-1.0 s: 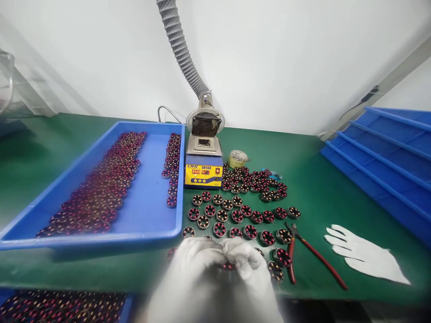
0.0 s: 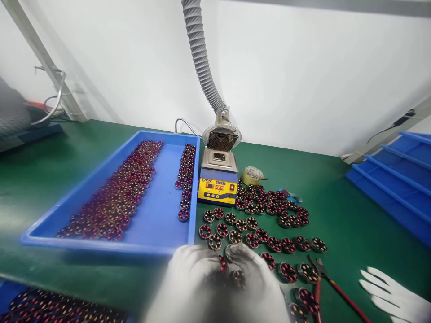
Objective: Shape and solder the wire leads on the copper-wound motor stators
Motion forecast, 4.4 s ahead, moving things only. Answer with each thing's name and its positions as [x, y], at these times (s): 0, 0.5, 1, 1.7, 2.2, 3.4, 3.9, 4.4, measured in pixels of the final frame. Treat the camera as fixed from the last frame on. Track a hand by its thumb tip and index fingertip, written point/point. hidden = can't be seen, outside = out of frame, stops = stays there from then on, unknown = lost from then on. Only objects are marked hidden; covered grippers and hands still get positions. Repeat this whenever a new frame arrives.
red-wound motor stator: [222, 265] [227, 277] [226, 265] [232, 273] hidden [239, 266] [253, 295] [261, 304]
left hand: [217, 273]/[221, 265] [219, 288]/[225, 287] [220, 276]/[225, 266] [214, 251]/[221, 257] [241, 280]/[249, 278] [214, 267]/[216, 243] [236, 302]/[241, 279] [224, 278]/[238, 274]
right hand: [225, 295]/[236, 251] [237, 298]/[231, 286] [234, 280]/[239, 253] [243, 276]/[228, 263] [249, 281]/[226, 259] [255, 267]/[232, 262] [259, 277]/[233, 274] [269, 308]/[249, 275]

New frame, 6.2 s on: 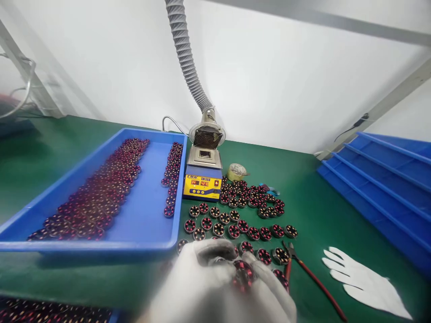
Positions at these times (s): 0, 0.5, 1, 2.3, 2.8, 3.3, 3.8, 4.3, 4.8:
red-wound motor stator: [242, 275] [239, 278] [233, 277] [294, 279] [309, 249] stops
copper-wound motor stator: [264, 212] [264, 212] [264, 212] [264, 212] [264, 212] [264, 212] [267, 207] [266, 300] [284, 266]
left hand: [230, 258]/[225, 242] [238, 267]/[233, 244] [235, 256]/[227, 239] [185, 225]/[181, 218] [186, 232]/[183, 237] unknown

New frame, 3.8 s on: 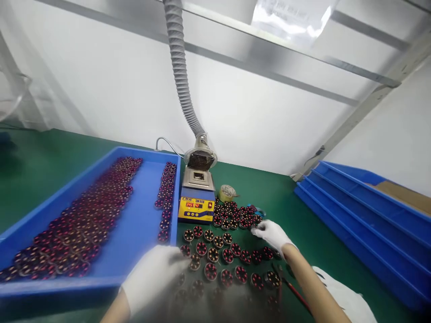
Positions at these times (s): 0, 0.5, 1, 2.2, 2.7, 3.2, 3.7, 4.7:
copper-wound motor stator: [256, 229] outside [280, 288] [211, 237] [184, 215] [205, 223] [204, 233] hidden
left hand: [186, 257]/[187, 270] outside/[269, 315] [266, 296]/[278, 287] [205, 250]/[208, 220] [182, 205]/[183, 205] [188, 211]/[190, 208] [204, 221]/[205, 224] [222, 221]/[225, 221]
right hand: [251, 231]/[257, 235] outside/[262, 300] [312, 281]/[303, 283] [223, 236]/[210, 230] [194, 216]/[189, 209] [214, 223]/[204, 220] [211, 232]/[196, 231] [217, 252]/[221, 242]

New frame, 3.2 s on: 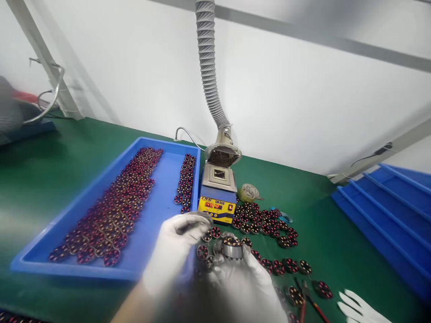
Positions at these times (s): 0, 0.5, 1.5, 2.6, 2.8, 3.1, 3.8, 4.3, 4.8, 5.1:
copper-wound motor stator: [232, 247] [229, 253] hidden [250, 268] [254, 268] [252, 266] [257, 267] [342, 270] [319, 266] [319, 266]
left hand: [212, 231]/[215, 228] [229, 240]/[230, 244] [250, 243]/[253, 241] [249, 237]/[244, 225] [260, 252]/[259, 249] [246, 233]/[242, 225] [218, 224]/[212, 215] unknown
right hand: [242, 249]/[230, 239] [235, 249]/[218, 244] [241, 272]/[246, 262] [240, 278]/[254, 276] unknown

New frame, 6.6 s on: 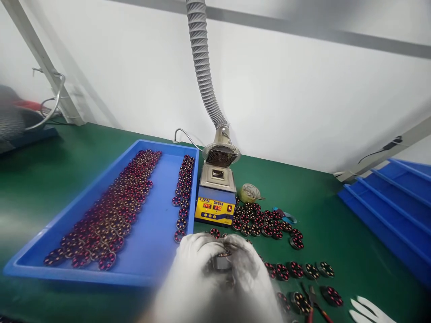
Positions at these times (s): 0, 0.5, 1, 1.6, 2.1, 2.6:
copper-wound motor stator: [222, 260] [229, 276] [235, 266] [235, 266] [231, 265] [233, 261]
left hand: [227, 271]/[226, 254] [229, 273]/[232, 272] [229, 268]/[238, 256] [221, 248]/[221, 243] [223, 242]/[225, 251] [218, 244]/[219, 241]
right hand: [229, 259]/[224, 242] [238, 261]/[237, 270] [231, 270]/[232, 250] [241, 269]/[231, 250] [240, 268]/[228, 248] [244, 260]/[231, 246]

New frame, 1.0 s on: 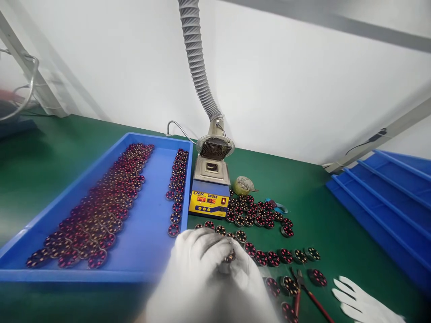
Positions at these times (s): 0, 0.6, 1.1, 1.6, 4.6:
copper-wound motor stator: [228, 258] [228, 258] [224, 258] [227, 254] [235, 268]
left hand: [222, 260]/[231, 249] [214, 241]/[214, 236] [216, 235]/[218, 244] [211, 238]/[212, 234] [211, 265]/[210, 240]
right hand: [224, 263]/[225, 242] [234, 260]/[225, 242] [233, 260]/[221, 241] [237, 252]/[224, 238] [226, 273]/[247, 268]

